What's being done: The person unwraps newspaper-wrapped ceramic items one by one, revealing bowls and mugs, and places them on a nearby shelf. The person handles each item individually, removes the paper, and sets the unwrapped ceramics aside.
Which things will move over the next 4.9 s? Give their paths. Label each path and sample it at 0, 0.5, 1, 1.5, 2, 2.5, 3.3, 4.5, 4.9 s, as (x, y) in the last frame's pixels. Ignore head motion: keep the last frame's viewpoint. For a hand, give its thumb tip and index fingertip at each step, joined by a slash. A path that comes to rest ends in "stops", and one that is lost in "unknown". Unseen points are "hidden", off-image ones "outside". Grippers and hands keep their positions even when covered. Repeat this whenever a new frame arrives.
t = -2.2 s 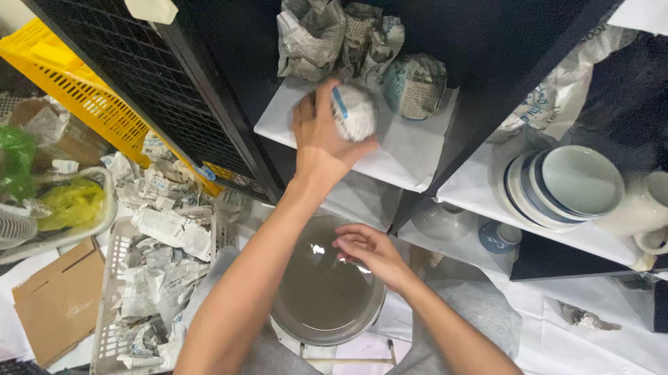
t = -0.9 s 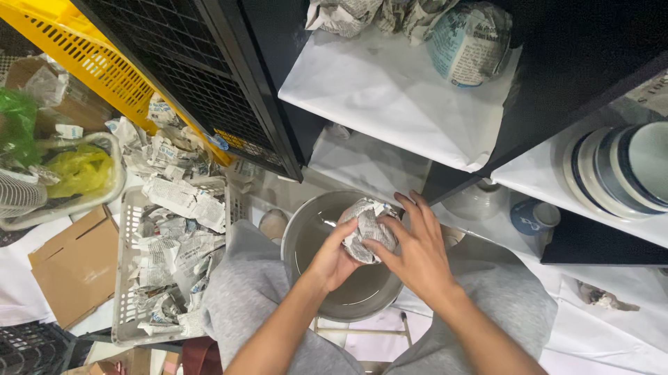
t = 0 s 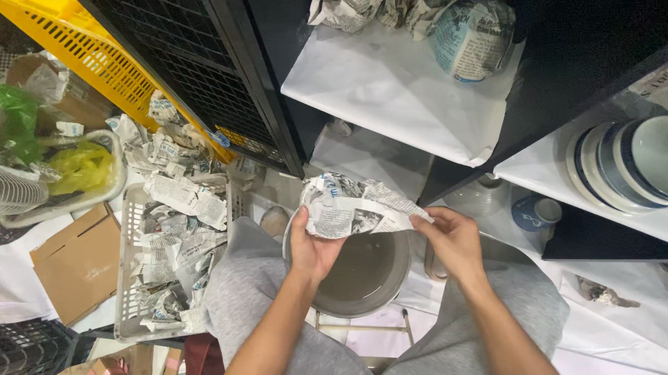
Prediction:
small pale green ceramic bowl: hidden hidden (363, 222) (352, 223) (365, 238) (385, 255) (385, 253) (384, 245) (386, 255)
newspaper sheet with blue headline: (350, 207) (364, 218) (363, 224) (371, 245) (369, 262) (396, 286) (390, 277) (390, 254) (389, 255)
left hand: (302, 208)/(325, 193) (332, 221)/(346, 198) (326, 220)/(359, 205) (316, 209)/(351, 204) (339, 222)/(370, 221) (365, 234)/(386, 227) (356, 225)/(387, 233) (360, 228)/(377, 221) (367, 231)/(375, 210)
right hand: (416, 221)/(416, 215) (409, 224)/(418, 207) (383, 244)/(382, 223) (368, 305)/(352, 299) (378, 256)/(383, 239) (385, 248)/(390, 238) (421, 249)/(420, 243) (392, 261)/(390, 238) (388, 237)/(393, 225)

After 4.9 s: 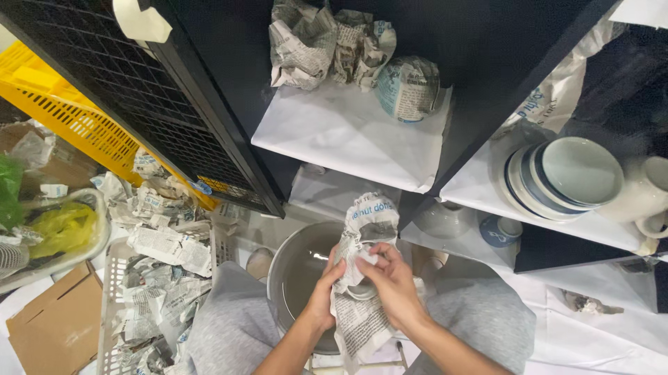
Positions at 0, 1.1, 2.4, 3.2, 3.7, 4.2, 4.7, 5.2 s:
small pale green ceramic bowl: (362, 281) (361, 276) (449, 229) hidden hidden hidden (461, 204) (461, 204)
newspaper sheet with blue headline: (365, 281) (372, 293) (381, 298) (404, 309) (391, 300) (371, 283) (347, 235) (339, 239)
left hand: (342, 260)/(350, 240) (329, 260)/(357, 263) (376, 271)/(387, 279) (393, 290)/(395, 294) (388, 285)/(389, 287) (352, 249)/(363, 246) (307, 240)/(322, 228) (299, 244)/(302, 236)
right hand: (363, 264)/(367, 252) (385, 269)/(386, 246) (469, 238)/(468, 232) (480, 198)/(483, 194) (478, 204)/(485, 199) (396, 245)/(403, 237) (372, 249)/(373, 219) (368, 239)/(368, 234)

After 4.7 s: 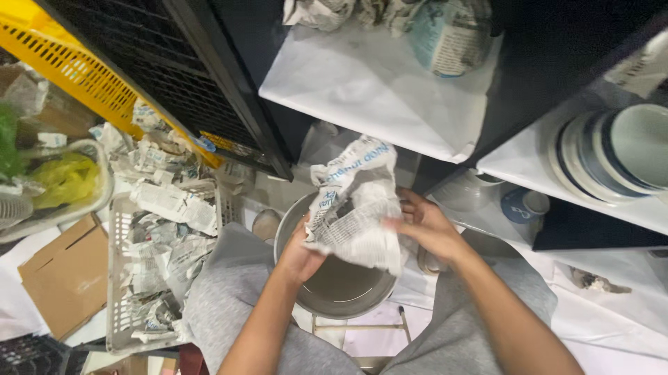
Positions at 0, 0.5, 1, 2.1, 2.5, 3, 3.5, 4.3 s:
newspaper sheet with blue headline: (357, 206) (349, 210) (340, 195) (354, 216) (336, 202) (345, 193) (330, 198) (317, 192)
left hand: (314, 210)/(330, 197) (305, 214)/(309, 206) (285, 216)/(269, 198) (307, 240)/(309, 229) (288, 233)/(288, 212) (295, 222)/(280, 225) (344, 232)/(352, 226) (282, 204)/(306, 187)
right hand: (385, 222)/(386, 190) (381, 211)/(380, 206) (396, 210)/(400, 193) (402, 258)/(390, 201) (405, 247)/(379, 234) (390, 220)/(386, 213) (368, 224)/(374, 206) (369, 222)/(387, 194)

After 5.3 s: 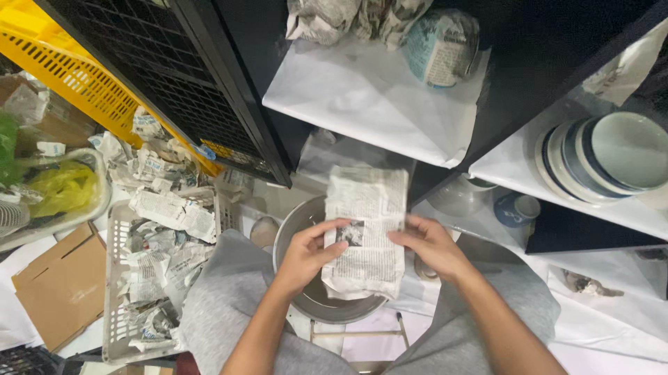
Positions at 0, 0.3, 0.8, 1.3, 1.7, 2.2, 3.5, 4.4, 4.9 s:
newspaper sheet with blue headline: (365, 231) (360, 231) (365, 245) (361, 247) (378, 256) (378, 250) (365, 276) (358, 275) (323, 251)
left hand: (344, 247)/(344, 216) (349, 253)/(344, 213) (342, 250)/(332, 239) (351, 251)/(350, 232) (356, 259)/(360, 243) (347, 244)/(355, 237) (353, 238)/(347, 253) (340, 239)/(340, 244) (314, 249)/(303, 252)
right hand: (392, 237)/(388, 222) (387, 243)/(391, 214) (390, 242)/(389, 225) (382, 251)/(378, 223) (391, 253)/(387, 226) (393, 246)/(385, 229) (374, 286)/(362, 278) (359, 296)/(349, 287) (352, 254)/(346, 250)

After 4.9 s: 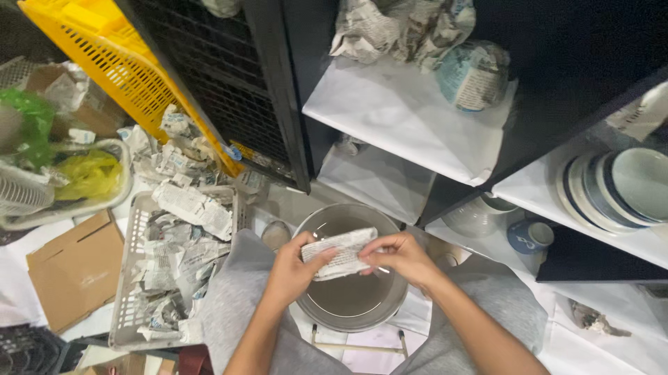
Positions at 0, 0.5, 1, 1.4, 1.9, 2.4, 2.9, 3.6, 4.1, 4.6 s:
newspaper sheet with blue headline: (340, 254) (137, 298) (208, 292) (217, 283) hidden hidden hidden hidden hidden hidden
left hand: (333, 251)/(322, 254) (148, 289)/(119, 295) (207, 306)/(204, 294) (230, 289)/(231, 280) (233, 268)/(220, 268) (331, 211)/(327, 195) (384, 232)/(383, 221) (365, 221)/(356, 202) stops
right hand: (368, 260)/(362, 256) (344, 281)/(335, 272) (353, 285)/(343, 276) (360, 286)/(350, 276) (349, 287)/(338, 274) (364, 242)/(357, 233) (401, 231)/(400, 214) (367, 141)/(367, 141) (367, 127)/(369, 127) (358, 133)/(363, 134)

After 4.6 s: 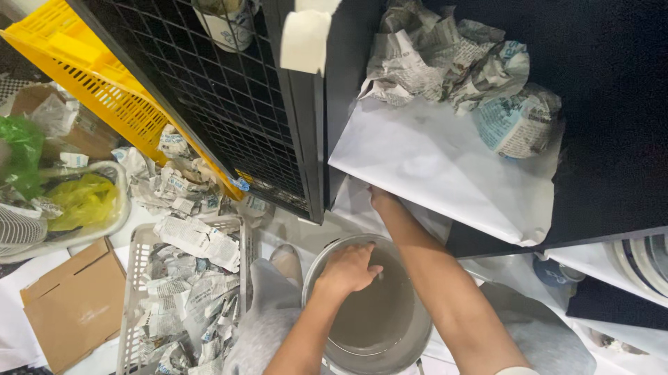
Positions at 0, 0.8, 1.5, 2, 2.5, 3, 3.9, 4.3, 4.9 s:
small newspaper-wrapped ceramic item: hidden hidden (398, 196) (417, 275) (428, 303) (428, 294) (427, 290) (425, 284) (422, 286)
left hand: (381, 268)/(369, 242) (378, 270)/(366, 244) (376, 272)/(366, 245) (404, 261)/(407, 252) (413, 285)/(414, 274) (412, 273)/(412, 263) (414, 279)/(410, 264) (415, 274)/(407, 255) (414, 275)/(421, 265)
right hand: (370, 161)/(374, 160) (381, 153)/(382, 151) (415, 179)/(398, 174) (430, 251)/(406, 250) (412, 315)/(422, 264) (418, 309)/(421, 263) (431, 282)/(413, 280) (434, 277)/(421, 272) (442, 270)/(426, 269)

